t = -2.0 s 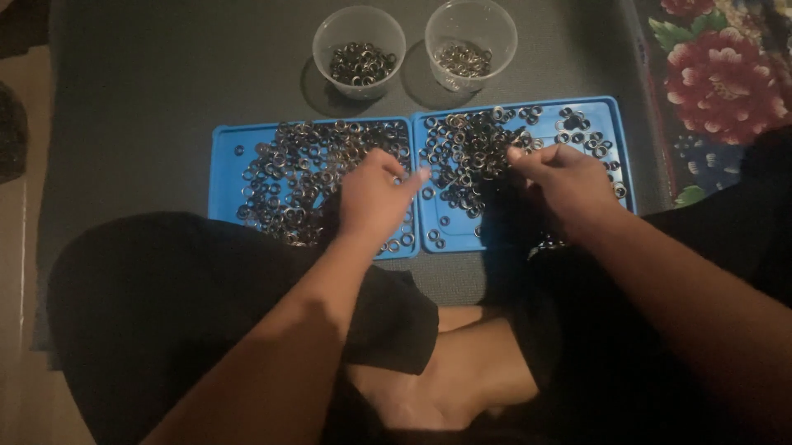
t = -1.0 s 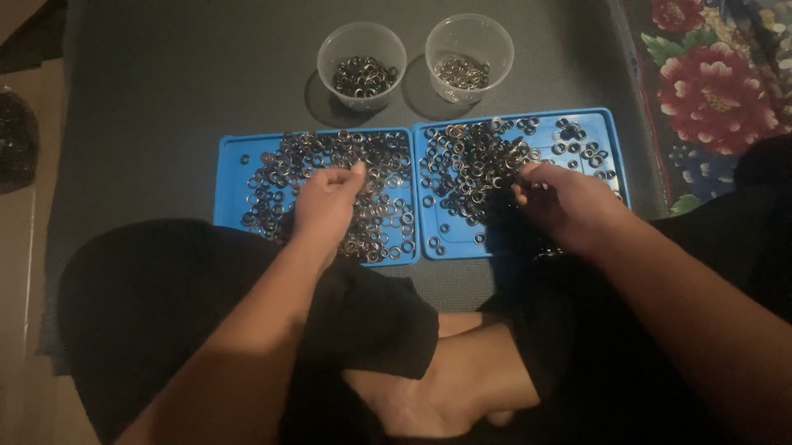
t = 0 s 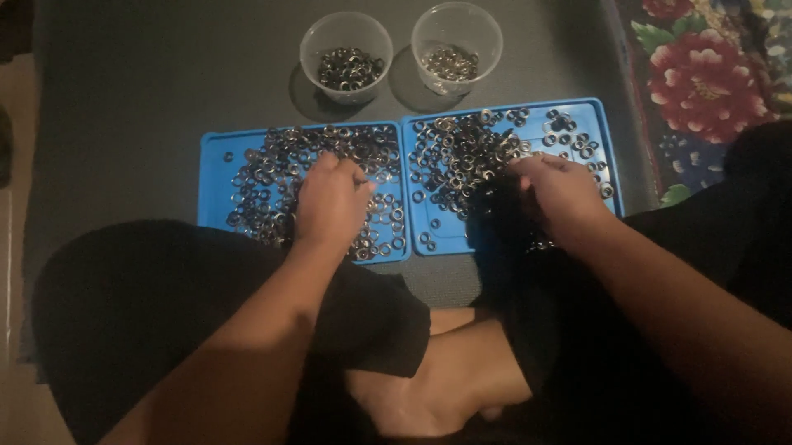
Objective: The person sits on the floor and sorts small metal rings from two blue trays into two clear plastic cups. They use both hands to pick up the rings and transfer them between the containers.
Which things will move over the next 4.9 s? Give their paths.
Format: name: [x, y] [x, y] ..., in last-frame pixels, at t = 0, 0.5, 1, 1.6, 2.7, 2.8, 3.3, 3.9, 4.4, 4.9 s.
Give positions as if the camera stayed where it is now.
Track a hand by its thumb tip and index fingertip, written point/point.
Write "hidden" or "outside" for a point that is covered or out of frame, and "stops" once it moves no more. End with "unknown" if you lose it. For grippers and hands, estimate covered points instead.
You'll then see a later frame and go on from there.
handful of metal rings: [359, 180] [327, 189] [329, 179] [346, 188] [359, 176] [359, 172] [340, 182] [341, 175] [354, 191] [365, 194]
handful of shiny metal rings: [520, 180] [512, 185] [514, 176] [507, 166] [511, 185] [512, 186] [490, 158] [485, 164] [519, 183] [489, 179]
left hand: [370, 189]/[358, 184] [351, 186]/[339, 188] [351, 174]/[347, 178] [364, 189]/[339, 180] [376, 179]/[351, 173] [369, 178]/[345, 174] [363, 172]/[353, 177] [342, 171]/[343, 165] [354, 177]/[360, 173] [384, 195]/[383, 190]
right hand: [510, 164]/[514, 167] [504, 189]/[508, 181] [501, 185]/[506, 172] [493, 177]/[502, 158] [505, 163]/[494, 165] [504, 167]/[495, 167] [472, 165]/[484, 160] [472, 153]/[477, 156] [501, 163]/[501, 166] [494, 185]/[483, 173]

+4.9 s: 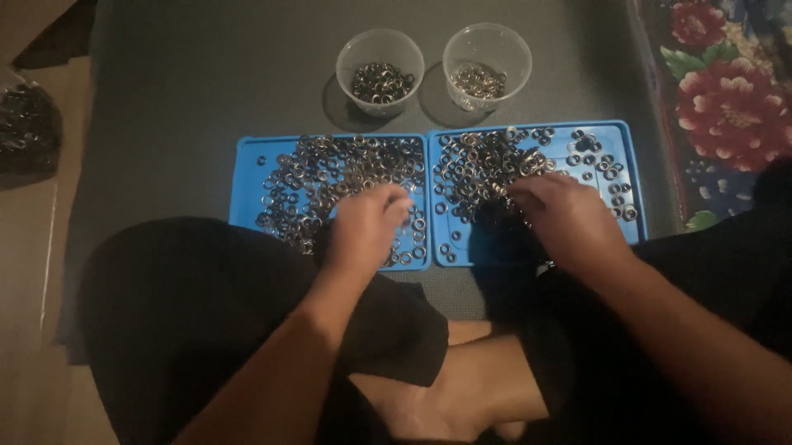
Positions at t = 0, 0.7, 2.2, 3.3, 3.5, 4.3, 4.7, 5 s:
pile of metal rings: [332, 183] [332, 183] [344, 183] [349, 184] [351, 184] [348, 184] stops
pile of dark metal rings: [493, 176] [493, 176] [503, 180] [504, 188] [504, 186] stops
handful of metal rings: [391, 203] [371, 68] hidden hidden hidden hidden hidden hidden
handful of shiny metal rings: [517, 195] [434, 145] hidden hidden hidden hidden hidden hidden
left hand: [410, 205]/[408, 200] [370, 73]/[374, 77] [389, 213]/[348, 178] [407, 271]/[400, 238] [412, 249]/[403, 230] [388, 207]/[377, 205] [426, 226]/[395, 183] [436, 227]/[400, 177]
right hand: [522, 202]/[511, 189] [440, 152]/[426, 152] [565, 186]/[591, 161] [549, 241]/[554, 207] [527, 234]/[532, 201] [533, 213]/[516, 192] [487, 241]/[488, 185] [482, 218]/[513, 166]

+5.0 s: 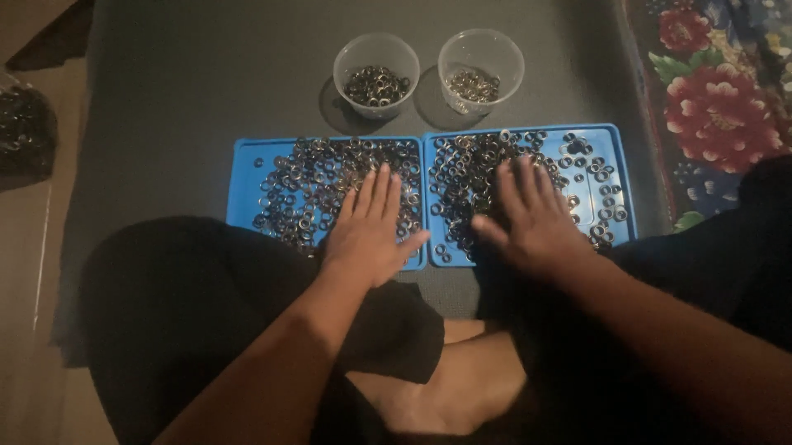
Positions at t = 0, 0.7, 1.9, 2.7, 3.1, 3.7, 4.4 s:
pile of dark metal rings: [493, 183] [509, 178] stops
left hand: [429, 228]/[394, 179] [434, 240]/[406, 188] [408, 234]/[399, 227] [409, 230]/[409, 221] [411, 228]/[415, 223] [419, 238]/[416, 228] [424, 231]/[424, 207]
right hand: [475, 219]/[505, 168] [462, 246]/[483, 188] [496, 233]/[490, 221] [486, 234]/[492, 216] [495, 229]/[497, 219] [490, 234]/[492, 224] [488, 228]/[488, 213]

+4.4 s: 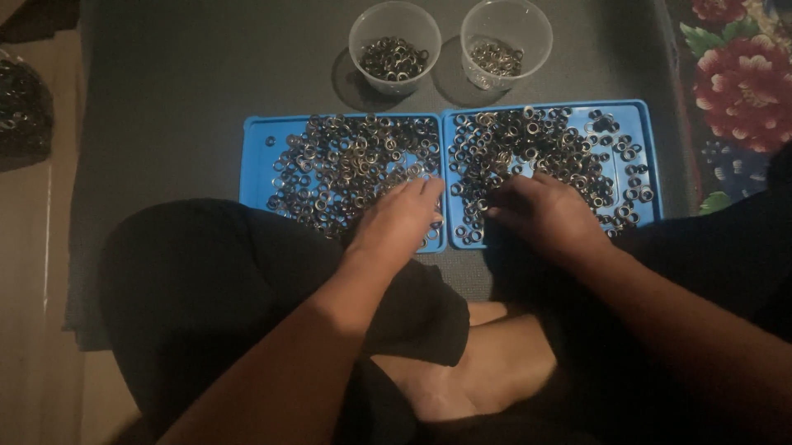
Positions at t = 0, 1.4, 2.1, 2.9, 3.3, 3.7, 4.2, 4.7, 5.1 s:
handful of metal rings: hidden [423, 195] [409, 179] [407, 193] [368, 178] [389, 187] [377, 173] [356, 178] [377, 191]
handful of shiny metal rings: [507, 201] hidden [527, 197] [519, 202] [524, 194] [520, 194] [528, 192] [543, 180] [541, 180]
left hand: [436, 216]/[436, 191] [430, 207]/[421, 197] [407, 176]/[413, 177] [415, 202]/[405, 195] [389, 178]/[376, 179] [405, 199]/[395, 183] [385, 165]/[383, 170] [370, 174]/[365, 178] [393, 200]/[376, 190]
right hand: [503, 213]/[502, 197] [525, 199]/[525, 206] [523, 189]/[523, 189] [512, 203]/[512, 198] [523, 198]/[528, 193] [520, 202]/[522, 194] [519, 198]/[527, 193] [528, 183]/[533, 179] [516, 185]/[525, 173]

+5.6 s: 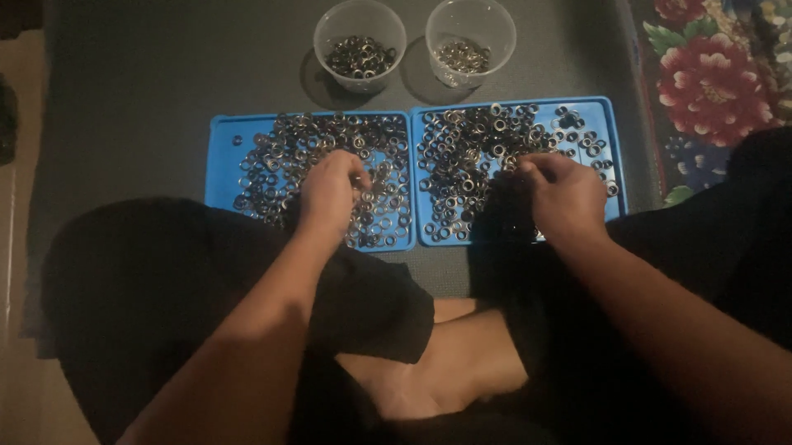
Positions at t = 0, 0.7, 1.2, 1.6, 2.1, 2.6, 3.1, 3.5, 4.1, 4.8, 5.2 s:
handful of metal rings: [356, 180] [382, 186] [351, 169] [357, 172] [382, 169] [357, 167] [357, 168] [384, 183] [416, 190] [346, 162] [363, 176]
handful of shiny metal rings: [530, 173] [470, 169] [494, 171] [495, 172] [507, 179] [511, 177] [496, 164] [520, 170] [460, 167] [463, 161] [475, 168]
left hand: [352, 164]/[369, 183] [401, 188]/[383, 180] [360, 165]/[361, 167] [375, 164]/[372, 164] [398, 177]/[382, 165] [371, 168]/[368, 158] [378, 164]/[377, 163] [407, 184]/[396, 182] [423, 192]/[413, 185] [356, 160]/[368, 171] [375, 178]/[359, 176]
right hand: [530, 171]/[530, 164] [463, 181]/[462, 165] [478, 180]/[483, 169] [481, 184]/[480, 174] [492, 183]/[500, 174] [498, 184]/[499, 171] [484, 175]/[492, 167] [520, 159]/[504, 158] [454, 176]/[455, 166] [448, 172]/[447, 161] [470, 181]/[466, 173]

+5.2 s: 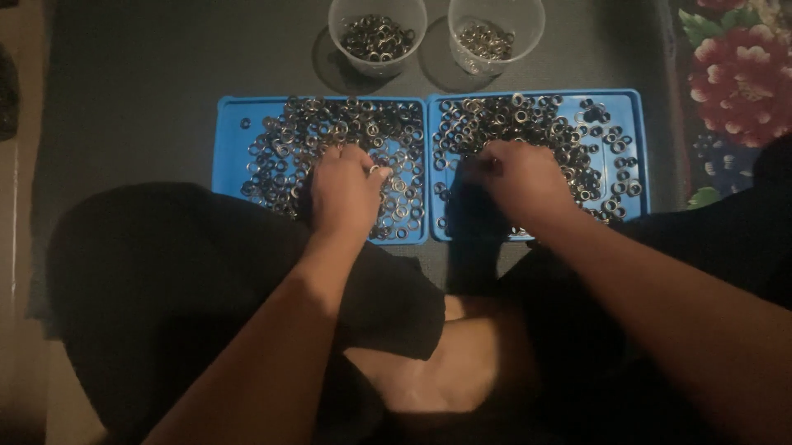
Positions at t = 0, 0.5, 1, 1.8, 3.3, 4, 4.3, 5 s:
handful of metal rings: [372, 169] [365, 166] [371, 171] [343, 155] [348, 160] [333, 151] [353, 157] [361, 164]
handful of shiny metal rings: [488, 164] [515, 165] [491, 178] [509, 178] [500, 181] [534, 178] [503, 159] [517, 163]
left hand: [385, 172]/[368, 170] [386, 166]/[364, 162] [383, 169]/[377, 172] [354, 132]/[357, 157] [367, 154]/[358, 154] [348, 140]/[329, 141] [366, 149]/[360, 147] [381, 169]/[366, 165]
right hand: [482, 178]/[478, 170] [494, 179]/[506, 166] [487, 188]/[484, 179] [504, 185]/[511, 184] [493, 191]/[495, 178] [527, 159]/[530, 156] [495, 162]/[494, 172] [505, 169]/[504, 172]

